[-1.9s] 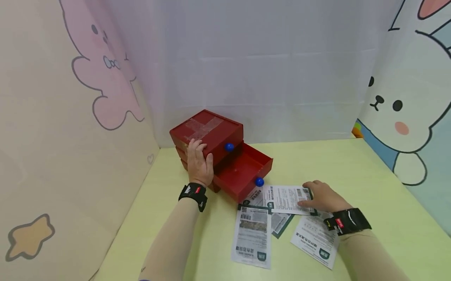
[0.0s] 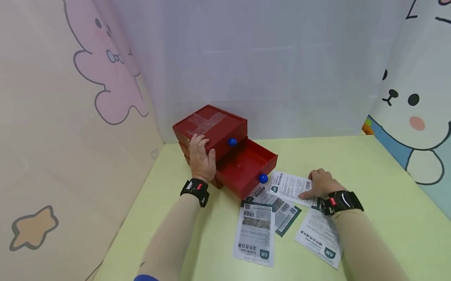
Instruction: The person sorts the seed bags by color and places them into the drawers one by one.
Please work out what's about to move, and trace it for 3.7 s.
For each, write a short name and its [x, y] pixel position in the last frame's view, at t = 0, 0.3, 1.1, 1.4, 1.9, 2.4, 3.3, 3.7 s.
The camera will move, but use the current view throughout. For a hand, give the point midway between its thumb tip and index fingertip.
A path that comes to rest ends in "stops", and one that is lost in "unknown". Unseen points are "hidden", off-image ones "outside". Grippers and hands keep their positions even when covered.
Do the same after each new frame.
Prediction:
white flower seed bag: [293, 189] [297, 187] [314, 169] [320, 157] [325, 151] [326, 146] [314, 146] hidden
right hand: [304, 189] [309, 189] [329, 165] [339, 155] [344, 148] [342, 148] [331, 149] unknown

